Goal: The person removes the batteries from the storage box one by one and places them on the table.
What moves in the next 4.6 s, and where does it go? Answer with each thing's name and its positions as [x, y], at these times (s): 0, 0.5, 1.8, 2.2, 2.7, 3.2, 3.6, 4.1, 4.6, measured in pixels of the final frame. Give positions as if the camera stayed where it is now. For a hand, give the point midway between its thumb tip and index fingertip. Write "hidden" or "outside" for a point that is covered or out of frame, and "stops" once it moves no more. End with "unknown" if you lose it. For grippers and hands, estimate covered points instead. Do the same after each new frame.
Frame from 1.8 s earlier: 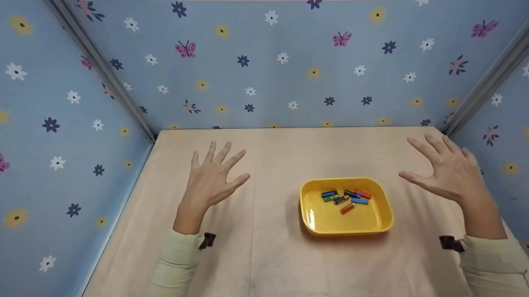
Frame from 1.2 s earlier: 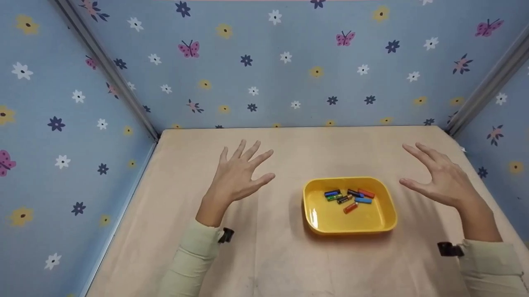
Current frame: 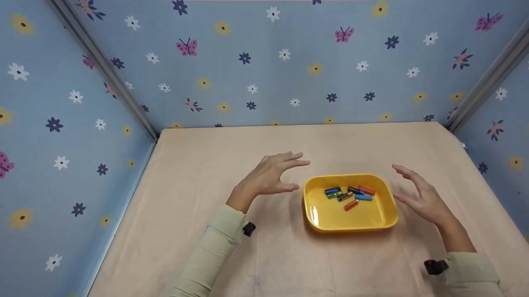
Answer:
left hand: [298, 171] [304, 173] [313, 175] [314, 175] [326, 182] [334, 186] [335, 185] [333, 190] [330, 191]
right hand: [385, 176] [382, 187] [381, 193] stops

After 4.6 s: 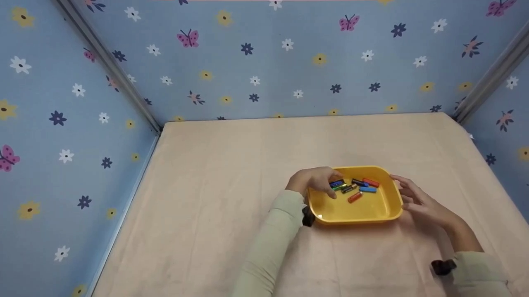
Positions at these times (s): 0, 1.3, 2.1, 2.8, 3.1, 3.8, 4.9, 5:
blue and black battery: [337, 183] [338, 186] [339, 189] [338, 190] [338, 190] [340, 184] [329, 173] [325, 172]
left hand: [334, 183] [335, 185] [334, 189] [332, 189] [332, 190] [337, 183] [324, 171] [321, 170]

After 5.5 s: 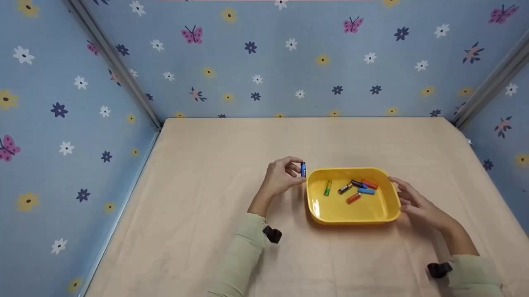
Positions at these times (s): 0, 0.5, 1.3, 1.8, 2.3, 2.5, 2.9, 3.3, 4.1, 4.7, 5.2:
blue and black battery: [303, 169] [293, 172] [289, 183] stops
left hand: [298, 167] [289, 170] [284, 180] [284, 181] [282, 178] [281, 173] [284, 168] [293, 164] [313, 170] [325, 179] [327, 183]

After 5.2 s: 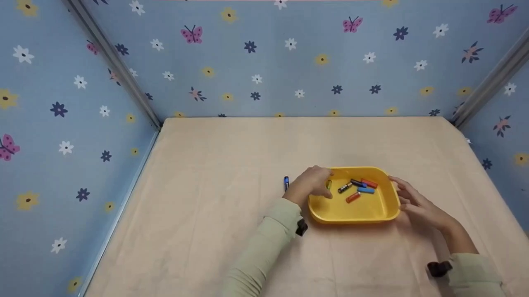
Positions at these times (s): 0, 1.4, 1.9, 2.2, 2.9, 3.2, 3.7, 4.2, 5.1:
green and gold battery: [329, 186] [336, 189] [337, 189] [337, 189] [343, 185] [344, 184] [341, 181] [331, 178] [300, 176]
left hand: [327, 182] [333, 186] [333, 189] [332, 187] [339, 184] [340, 183] [337, 179] [326, 175] [296, 173]

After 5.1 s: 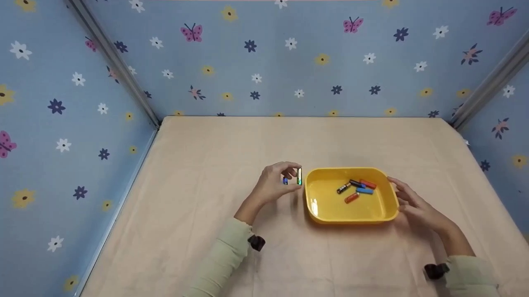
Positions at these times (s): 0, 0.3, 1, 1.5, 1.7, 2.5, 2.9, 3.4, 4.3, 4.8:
green and gold battery: [299, 176] [291, 174] [282, 178] [279, 182] stops
left hand: [295, 173] [287, 171] [277, 175] [275, 179] [275, 180] [275, 180] [276, 175] [285, 172] [318, 178] [331, 180]

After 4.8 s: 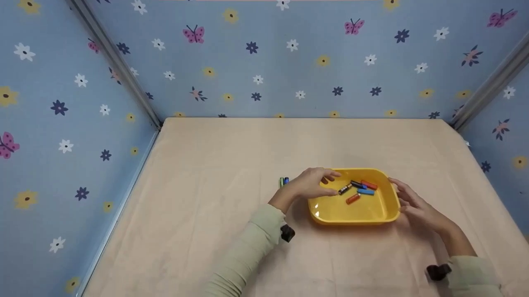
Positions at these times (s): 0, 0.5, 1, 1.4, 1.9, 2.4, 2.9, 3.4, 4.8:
left hand: [333, 181] [340, 182] [340, 184] [342, 186] [344, 187] [344, 187] [343, 191] [343, 192] [340, 189]

